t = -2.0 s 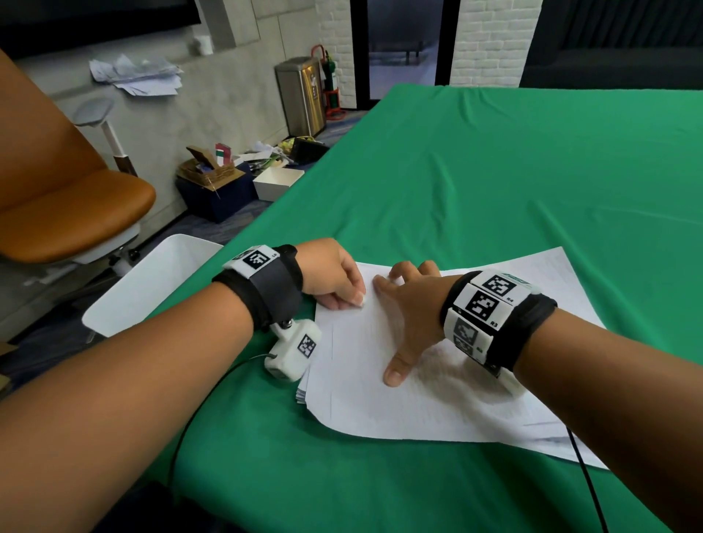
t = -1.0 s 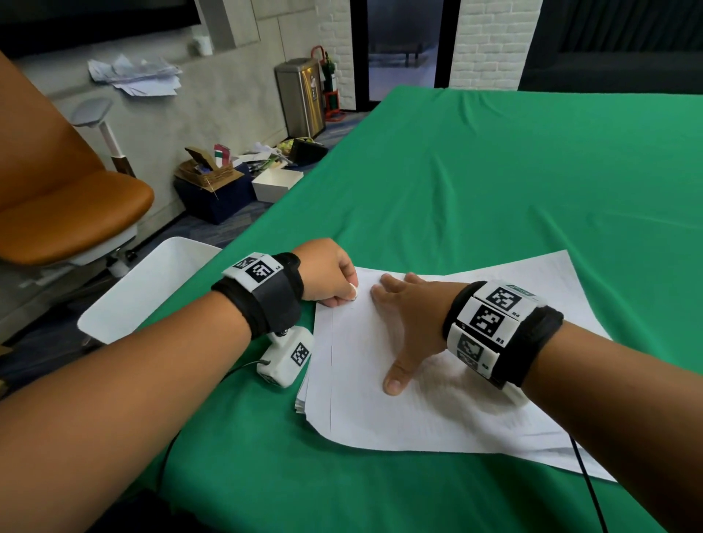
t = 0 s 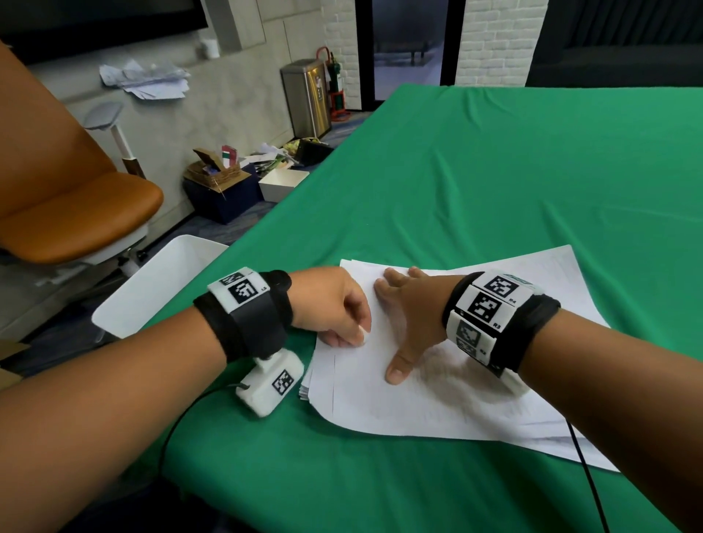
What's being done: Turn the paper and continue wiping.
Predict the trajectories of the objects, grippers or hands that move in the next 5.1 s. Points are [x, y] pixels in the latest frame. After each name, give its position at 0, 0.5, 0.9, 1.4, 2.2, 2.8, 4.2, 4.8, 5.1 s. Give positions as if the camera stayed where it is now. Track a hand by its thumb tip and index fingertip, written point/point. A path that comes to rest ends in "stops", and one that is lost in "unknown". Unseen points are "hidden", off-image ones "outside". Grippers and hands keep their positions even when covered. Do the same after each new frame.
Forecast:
small white eraser: [362, 334] [366, 353] [363, 369] [365, 384] [314, 418] hidden [319, 417] [319, 300] [354, 319]
left hand: [359, 337]/[360, 331] [362, 357]/[361, 349] [360, 370]/[358, 358] [360, 384]/[362, 376] [322, 411]/[331, 413] [300, 418]/[319, 420] [312, 412]/[328, 416] [320, 304]/[329, 298] [351, 325]/[349, 313]
right hand: [392, 380]/[381, 278] [392, 379]/[382, 277] [393, 381]/[383, 279] [391, 382]/[382, 278] [392, 380]/[382, 278] [336, 317]/[348, 310] [400, 312]/[396, 276] [393, 371]/[392, 287] [392, 393]/[397, 300]

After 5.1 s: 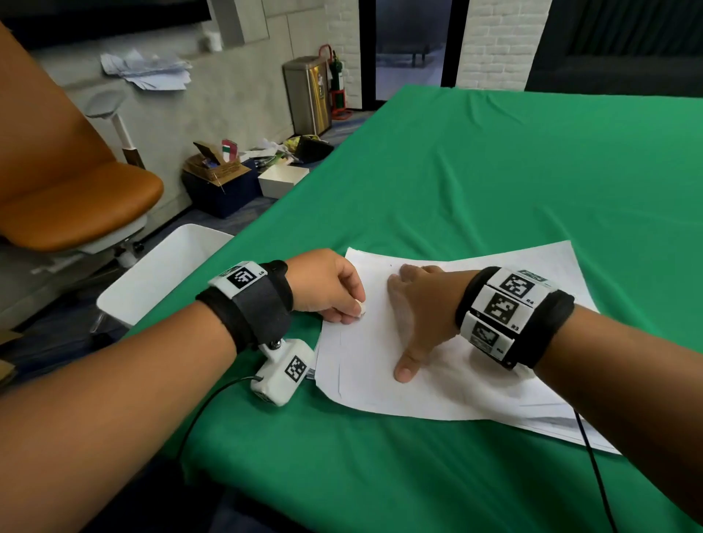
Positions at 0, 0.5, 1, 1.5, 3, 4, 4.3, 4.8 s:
small white eraser: [360, 308] [364, 300] [372, 316] [374, 355] [375, 358] [394, 361] [336, 215] [305, 212]
left hand: [357, 313]/[356, 302] [363, 302]/[361, 292] [370, 321]/[375, 316] [371, 355]/[376, 351] [371, 356]/[376, 353] [394, 363]/[405, 369] [340, 216]/[346, 216] [312, 215]/[317, 210]
right hand: [397, 379]/[401, 292] [392, 347]/[410, 302] [400, 370]/[397, 277] [401, 372]/[396, 277] [402, 373]/[396, 276] [411, 379]/[393, 277] [419, 375]/[410, 274] [426, 378]/[413, 273]

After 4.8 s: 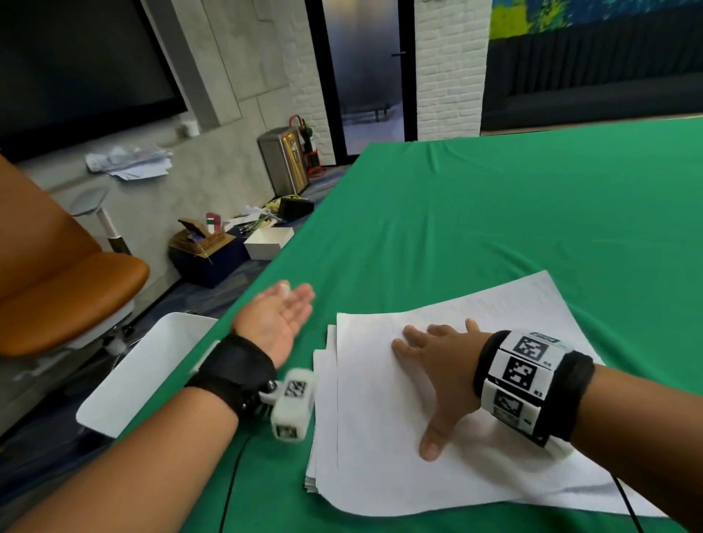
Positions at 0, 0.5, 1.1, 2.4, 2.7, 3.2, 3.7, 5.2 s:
small white eraser: [283, 290] [344, 355] [316, 364] [356, 352] [360, 352] [363, 360] [364, 355] [358, 355]
left hand: [291, 293]/[296, 285] [345, 353]/[353, 351] [315, 356]/[318, 360] [354, 354]/[350, 348] [355, 353]/[354, 352] [357, 357]/[358, 358] [360, 349]/[360, 353] [355, 356]/[352, 352]
right hand: [426, 457]/[398, 337] [422, 474]/[390, 370] [411, 455]/[395, 367] [402, 448]/[383, 352] stops

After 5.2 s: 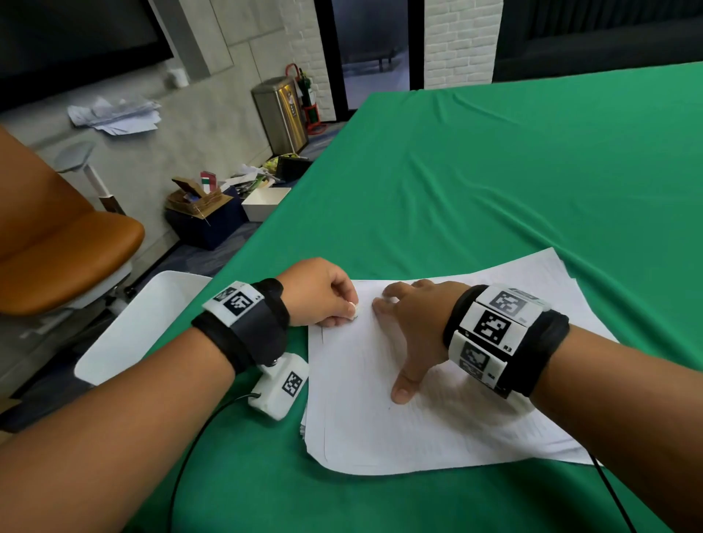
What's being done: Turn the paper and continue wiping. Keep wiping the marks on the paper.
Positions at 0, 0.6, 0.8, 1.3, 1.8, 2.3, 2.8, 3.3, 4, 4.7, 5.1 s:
small white eraser: [354, 313] [364, 334] [364, 342] [358, 329] [363, 341] [368, 371] [368, 378] [340, 371] [333, 491] [334, 488] [334, 481]
left hand: [351, 314]/[348, 310] [358, 335]/[361, 335] [359, 344]/[356, 342] [355, 332]/[354, 329] [359, 344]/[360, 341] [367, 376]/[368, 374] [366, 380]/[368, 380] [343, 370]/[337, 372] [327, 487]/[328, 482] [323, 484]/[327, 474] [329, 479]/[331, 467]
right hand: [395, 404]/[384, 310] [396, 405]/[380, 307] [398, 405]/[383, 308] [398, 404]/[380, 306] [397, 404]/[379, 305] [399, 403]/[379, 302] [398, 401]/[379, 302] [394, 403]/[378, 304] [382, 324]/[389, 320] [329, 345]/[315, 358] [311, 351]/[303, 370]

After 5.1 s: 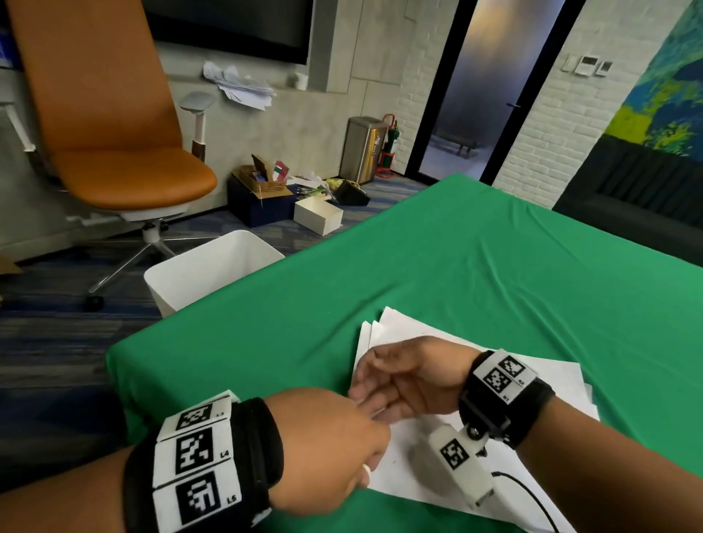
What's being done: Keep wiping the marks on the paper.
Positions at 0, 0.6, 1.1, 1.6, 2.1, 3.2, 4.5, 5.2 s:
small white eraser: [366, 473] [365, 469] [362, 464] [356, 408] [345, 434] [345, 443] hidden hidden
left hand: [364, 468]/[365, 461] [369, 467]/[366, 461] [369, 466]/[367, 459] [361, 409]/[357, 404] [351, 436]/[352, 433] [351, 444]/[348, 441] [402, 333]/[401, 333] [389, 315]/[381, 316]
right hand: [370, 358]/[359, 370] [418, 310]/[413, 308] [468, 319]/[464, 318] [434, 410]/[450, 362] [397, 392]/[382, 404] [413, 408]/[429, 356] [414, 421]/[427, 337] [415, 420]/[428, 339]

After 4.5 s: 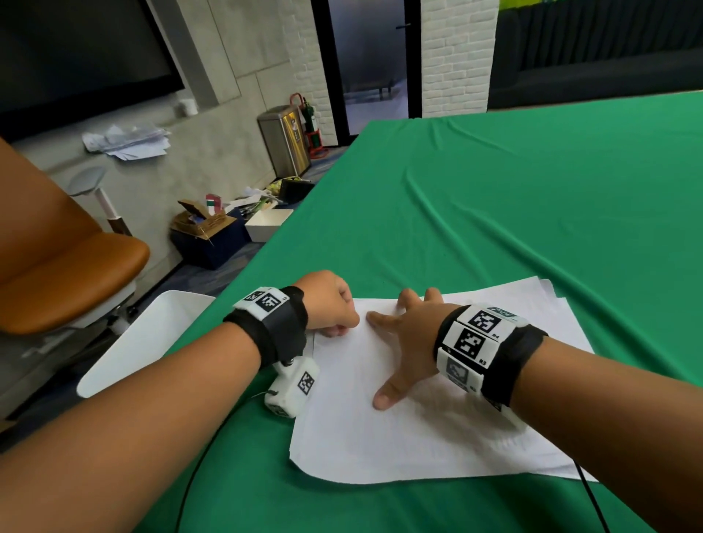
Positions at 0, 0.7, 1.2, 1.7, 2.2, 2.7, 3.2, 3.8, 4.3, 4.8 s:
small white eraser: hidden hidden hidden hidden hidden [325, 290] [318, 261] [353, 314] [354, 312] [360, 338]
left hand: [344, 320]/[345, 320] [327, 309]/[322, 311] [316, 312]/[307, 314] [315, 302]/[315, 304] [299, 300]/[295, 302] [327, 294]/[328, 294] [318, 261]/[320, 260] [353, 312]/[351, 310] [352, 310]/[352, 308] [356, 339]/[357, 335]
right hand: [376, 407]/[370, 312] [377, 406]/[372, 313] [377, 407]/[373, 313] [376, 407]/[373, 313] [375, 409]/[372, 313] [378, 407]/[393, 316] [377, 408]/[392, 316] [374, 409]/[373, 313] stops

